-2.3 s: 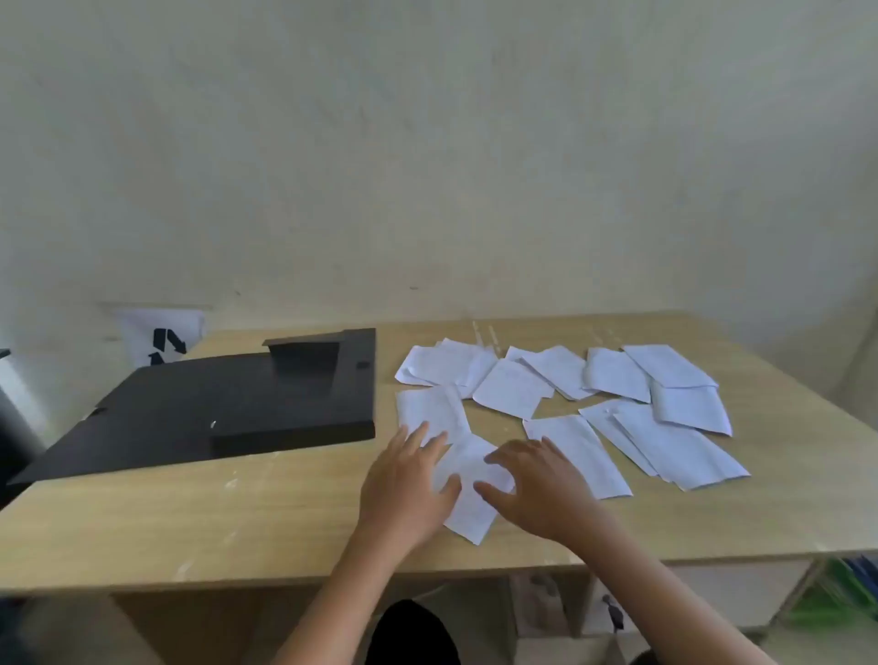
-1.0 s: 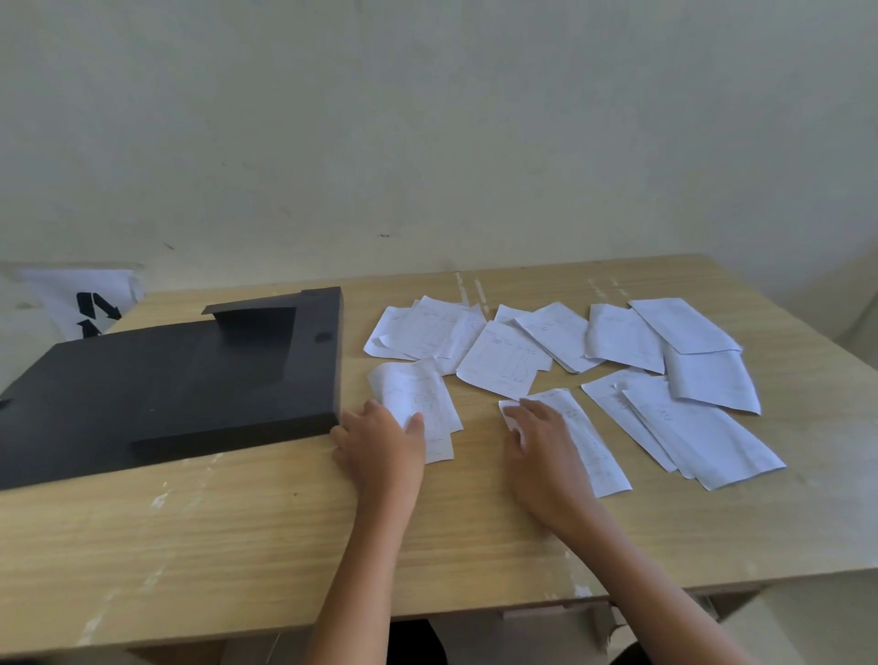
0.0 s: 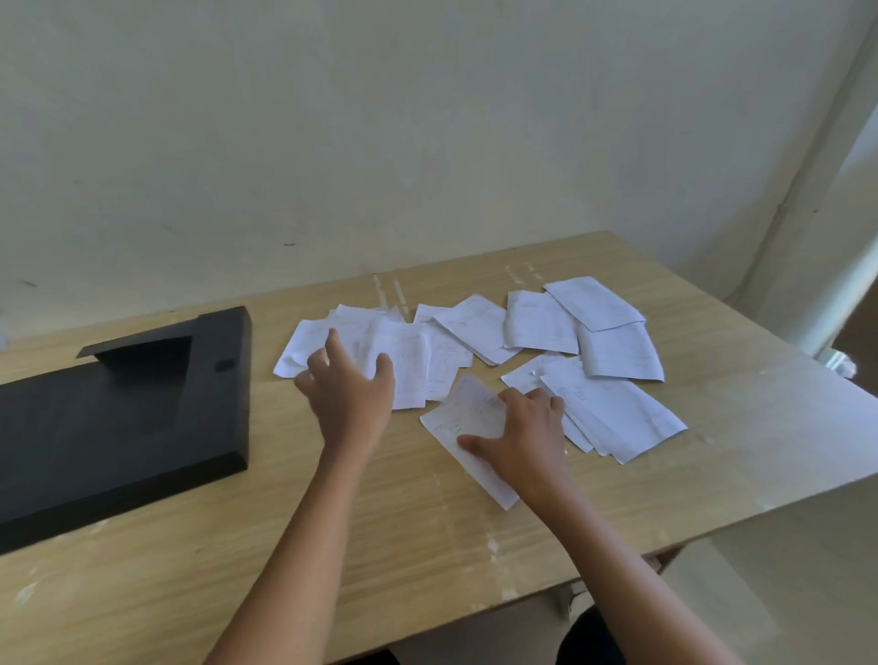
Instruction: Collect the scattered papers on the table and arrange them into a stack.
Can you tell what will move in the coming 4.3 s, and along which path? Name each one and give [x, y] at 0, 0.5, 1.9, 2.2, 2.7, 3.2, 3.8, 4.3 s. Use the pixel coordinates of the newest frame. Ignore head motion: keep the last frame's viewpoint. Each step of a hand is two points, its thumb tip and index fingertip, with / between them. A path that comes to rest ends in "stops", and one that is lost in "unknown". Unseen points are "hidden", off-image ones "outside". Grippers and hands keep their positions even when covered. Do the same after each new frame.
stack of white papers: [370, 350] [370, 350] [401, 370] [405, 372] [408, 369] [411, 374] [399, 383] [396, 383]
white paper slip: [476, 436] [485, 418] [408, 386] [410, 389] [403, 379] [398, 398] hidden hidden
left hand: [384, 357]/[337, 336] [457, 416]/[429, 381] [358, 372]/[330, 366] [387, 375]/[353, 360] [380, 359]/[358, 351] [378, 359]/[343, 350] [365, 367]/[364, 347] [360, 362]/[331, 354]
right hand: [460, 430]/[497, 412] [508, 383]/[503, 391] [460, 367]/[450, 366] [463, 367]/[457, 366] [434, 334]/[464, 316] [434, 336]/[454, 331] [454, 325]/[466, 317] [463, 344]/[465, 363]

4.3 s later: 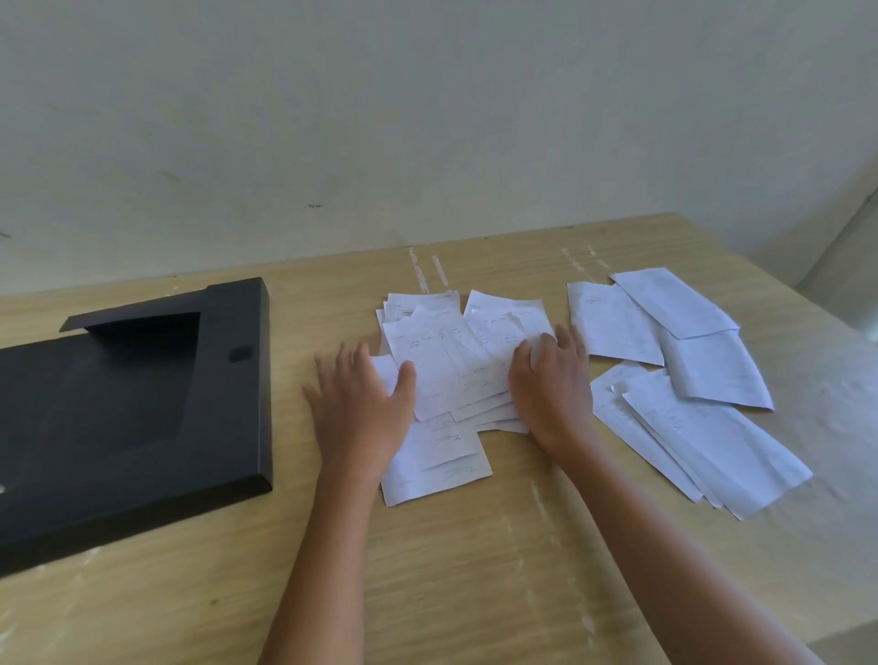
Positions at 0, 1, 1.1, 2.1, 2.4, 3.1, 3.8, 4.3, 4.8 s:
small bunch of white papers: [704, 439] [713, 446] [713, 446] [800, 459] [874, 481] stops
white paper slip: [613, 322] [613, 322] [613, 322] [622, 320] [608, 319] [690, 400] [698, 399] [702, 394] [705, 414]
few white paper slips: [674, 303] [674, 303] [674, 303] [674, 303] [674, 303] [674, 303] [664, 307] [671, 303] [804, 302]
left hand: [405, 361]/[367, 346] [663, 433]/[590, 423] [682, 429]/[596, 412] [618, 325]/[588, 328] [590, 332]/[569, 331] [709, 428]/[663, 379] [699, 424]/[674, 393] stops
right hand: [529, 346]/[526, 368] [735, 435]/[749, 416] [723, 437]/[741, 420] [737, 408]/[723, 401] [738, 403]/[750, 375] [784, 417]/[759, 397] [692, 317]/[715, 313] [692, 325]/[720, 318] [817, 326]/[819, 337]

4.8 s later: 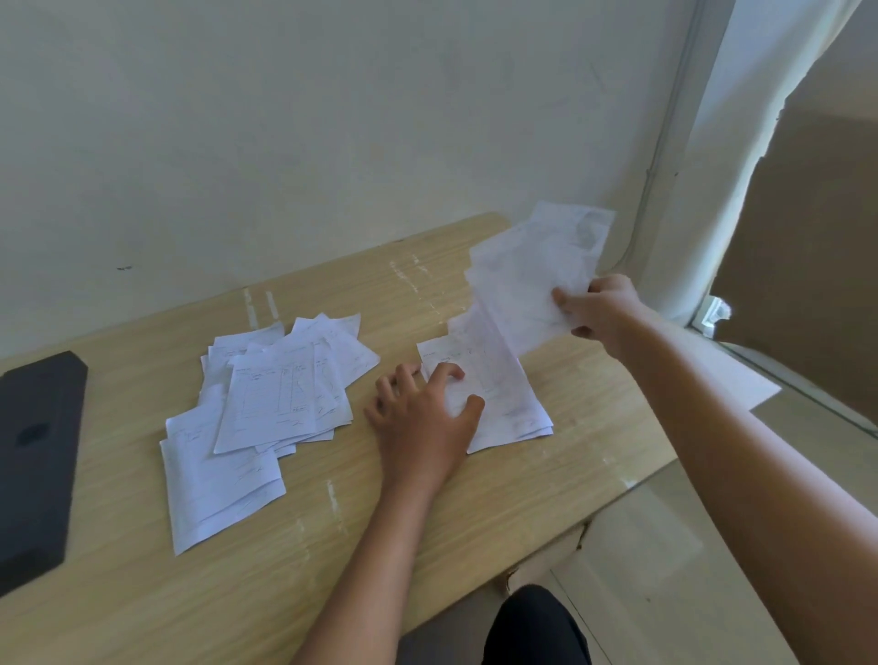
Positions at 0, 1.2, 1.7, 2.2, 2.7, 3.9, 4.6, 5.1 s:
stack of white papers: [265, 414] [265, 414] [265, 414] [265, 414] [251, 410] [275, 407] [293, 405] [281, 409]
small bunch of white papers: [508, 418] [485, 406] [489, 402] [453, 421] [188, 424] hidden hidden hidden
few white paper slips: [539, 274] [484, 365] [483, 364] [458, 376] [234, 385] hidden hidden hidden
left hand: [472, 395]/[455, 375] [476, 385]/[418, 369] [474, 380]/[453, 379] [448, 386]/[424, 352] [216, 393]/[194, 392] [202, 422]/[191, 418] [257, 367]/[245, 374] [245, 419]/[192, 418]
right hand: [554, 291]/[559, 299] [528, 363]/[529, 378] [514, 382]/[527, 373] [482, 393]/[498, 379] [341, 378]/[347, 359] [327, 361]/[346, 367] [327, 355]/[336, 376] [306, 381]/[330, 374]

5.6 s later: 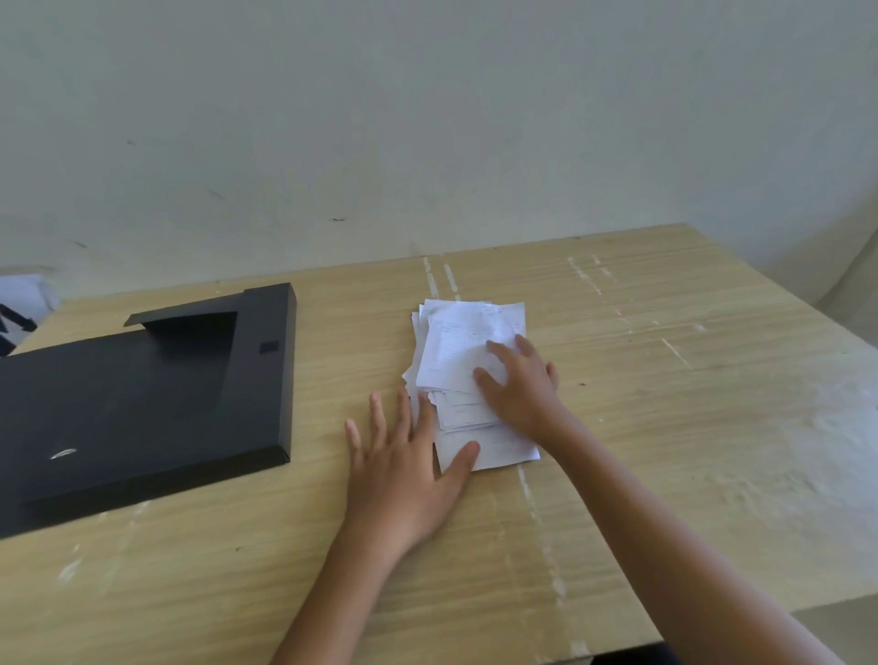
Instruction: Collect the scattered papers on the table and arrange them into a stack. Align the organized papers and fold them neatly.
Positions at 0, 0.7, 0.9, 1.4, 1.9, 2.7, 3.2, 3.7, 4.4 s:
stack of white papers: [469, 384] [475, 379] [477, 382] [483, 383] [481, 386] [482, 383] [484, 380] [483, 361] [449, 306]
left hand: [470, 438]/[421, 385] [415, 301]/[373, 286] [413, 329]/[408, 327] [449, 329]/[411, 354] [456, 352]/[412, 357] [472, 351]/[420, 348] [460, 353]/[443, 348] [466, 345]/[428, 314] [433, 330]/[383, 289]
right hand: [478, 366]/[492, 340] [515, 368]/[526, 365] [515, 367]/[526, 360] [534, 360]/[532, 370] [580, 373]/[570, 334] [489, 370]/[529, 354] [489, 369]/[524, 358] [486, 368]/[529, 352] [481, 332]/[493, 305]

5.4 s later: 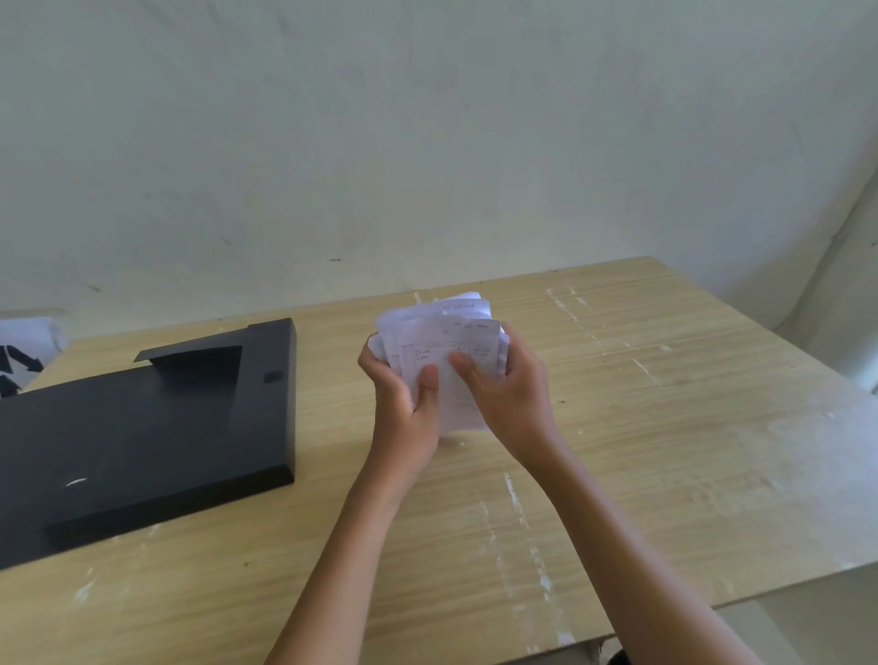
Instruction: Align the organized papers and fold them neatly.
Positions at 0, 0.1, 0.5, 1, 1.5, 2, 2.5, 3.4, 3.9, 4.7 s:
stack of white papers: [442, 361] [443, 366] [450, 363] [451, 371] [452, 374] [451, 382] stops
left hand: [429, 367]/[401, 348] [430, 375]/[397, 347] [437, 398]/[425, 382] [450, 385]/[424, 354] [429, 367]/[391, 321] [463, 326]/[449, 333] [470, 320]/[481, 293] [433, 398]/[421, 380] [428, 403]/[419, 404] [428, 405]/[427, 397]
right hand: [456, 353]/[469, 340] [454, 363]/[468, 343] [457, 382]/[467, 362] [450, 378]/[477, 344] [448, 383]/[469, 348] [447, 391]/[465, 352] [450, 387]/[463, 354] [443, 397]/[456, 395] [466, 393]/[466, 392] [475, 391]/[476, 397]

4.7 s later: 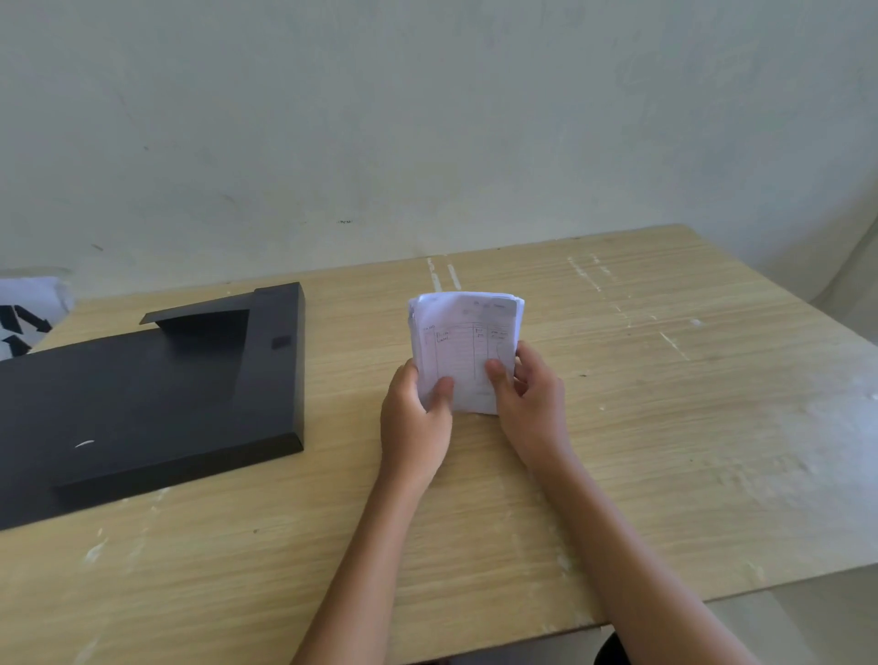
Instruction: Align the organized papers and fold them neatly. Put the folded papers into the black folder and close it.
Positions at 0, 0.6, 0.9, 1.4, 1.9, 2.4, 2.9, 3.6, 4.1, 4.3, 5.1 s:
stack of white papers: [465, 351] [475, 361] [471, 368] [467, 379] [474, 375] [482, 380] [481, 386] [448, 365] [370, 353] [237, 349] [225, 362]
left hand: [443, 376]/[442, 368] [446, 352]/[445, 303] [430, 368]/[414, 353] [438, 379]/[402, 355] [507, 376]/[495, 325] [490, 362]/[500, 331] [486, 372]/[493, 348] [425, 380]/[417, 372] [346, 370]/[347, 363] [212, 366]/[216, 354] [211, 364]/[195, 370]
right hand: [492, 363]/[493, 369] [496, 363]/[513, 380] [491, 371]/[494, 377] [490, 389]/[501, 398] [503, 395]/[495, 397] [490, 387]/[493, 388] [491, 396]/[498, 391] [471, 384]/[468, 376] [389, 365]/[388, 352] [274, 347]/[268, 354] [242, 439]/[250, 410]

